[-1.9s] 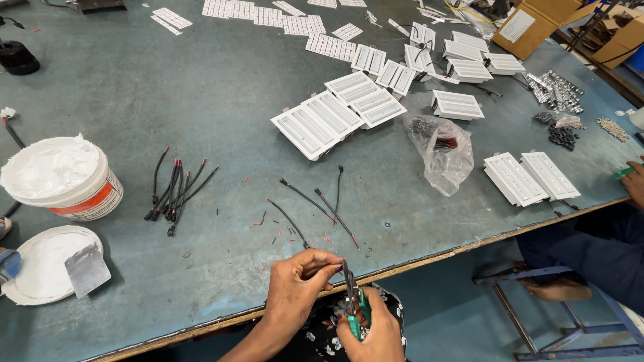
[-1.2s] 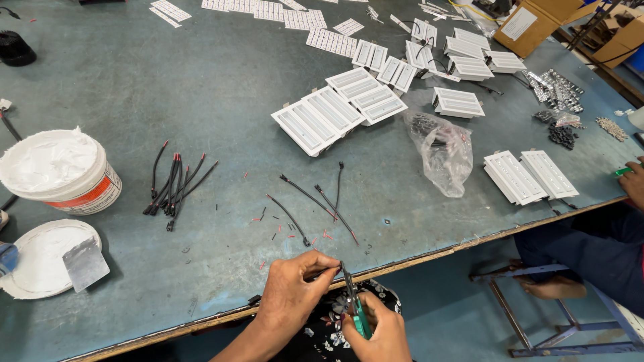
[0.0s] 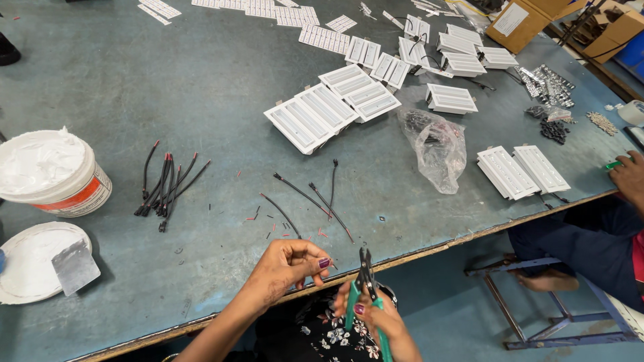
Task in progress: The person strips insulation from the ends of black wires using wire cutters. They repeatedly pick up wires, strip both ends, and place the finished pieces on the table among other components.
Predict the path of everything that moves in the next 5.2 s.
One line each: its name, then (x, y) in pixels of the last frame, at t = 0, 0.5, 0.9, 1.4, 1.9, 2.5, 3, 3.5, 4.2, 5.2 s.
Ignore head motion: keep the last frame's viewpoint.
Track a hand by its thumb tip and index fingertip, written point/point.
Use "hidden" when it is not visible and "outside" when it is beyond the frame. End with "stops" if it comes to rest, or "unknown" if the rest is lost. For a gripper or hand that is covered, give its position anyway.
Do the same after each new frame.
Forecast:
green-handled wire cutters: (365, 284) (329, 201) stops
short black wire: (318, 265) (257, 244) (284, 224) (356, 248) (374, 211) hidden hidden hidden hidden hidden
bundle of black wires: (166, 187) (166, 187) (166, 187) (156, 170) (246, 171) (419, 154) (459, 28) (442, 11) (434, 26) (434, 26)
white light housing with wired LED strips: (417, 28) (417, 28) (417, 28) (417, 28) (417, 28) (417, 28) (417, 28) (417, 28) (418, 25) (534, 8)
white light housing with wired LED strips: (413, 51) (413, 51) (413, 51) (413, 51) (413, 51) (413, 51) (413, 51) (413, 51) (413, 51) (430, 44)
left hand: (324, 262)/(327, 264) (259, 204)/(267, 207) (231, 163)/(206, 154) (151, 167)/(133, 168) (271, 167)/(272, 183) (407, 146)/(404, 149) unknown
right hand: (359, 305)/(345, 286) (314, 207)/(337, 185) (283, 247)/(275, 258) (354, 274)/(342, 281) (380, 221)/(364, 224) (440, 152)/(428, 155) (456, 7)/(450, 15) outside (396, 23)/(435, 24) (547, 45)/(549, 16)

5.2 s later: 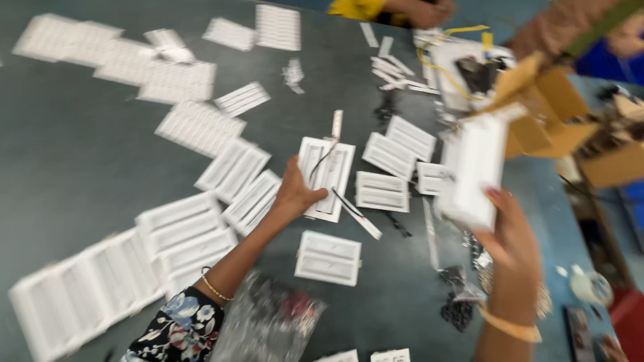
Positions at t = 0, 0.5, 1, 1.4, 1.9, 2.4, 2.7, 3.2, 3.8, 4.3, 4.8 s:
white light housing with wired LED strips: (473, 171) (351, 351) outside outside outside stops
white light housing with wired LED strips: (324, 178) outside outside outside outside outside outside outside outside outside outside
short black wire: outside outside outside outside outside outside outside (16, 354) (2, 281) stops
left hand: (332, 189)/(299, 148) outside outside outside outside outside outside outside outside outside outside
right hand: (472, 227)/(489, 189) outside/(353, 323) outside/(202, 355) outside outside outside outside outside outside outside outside

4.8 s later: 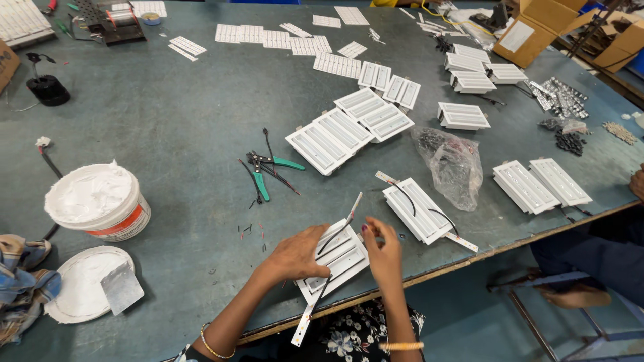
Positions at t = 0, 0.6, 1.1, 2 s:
white light housing with wired LED strips: (332, 259) (329, 254) (326, 255) (309, 282)
left hand: (325, 274)/(325, 225) (326, 265)/(333, 218) (285, 300)/(278, 255) (294, 322)/(281, 265)
right hand: (365, 226)/(366, 218) (356, 219)/(354, 212) (375, 229)/(377, 222) (351, 338)/(348, 329)

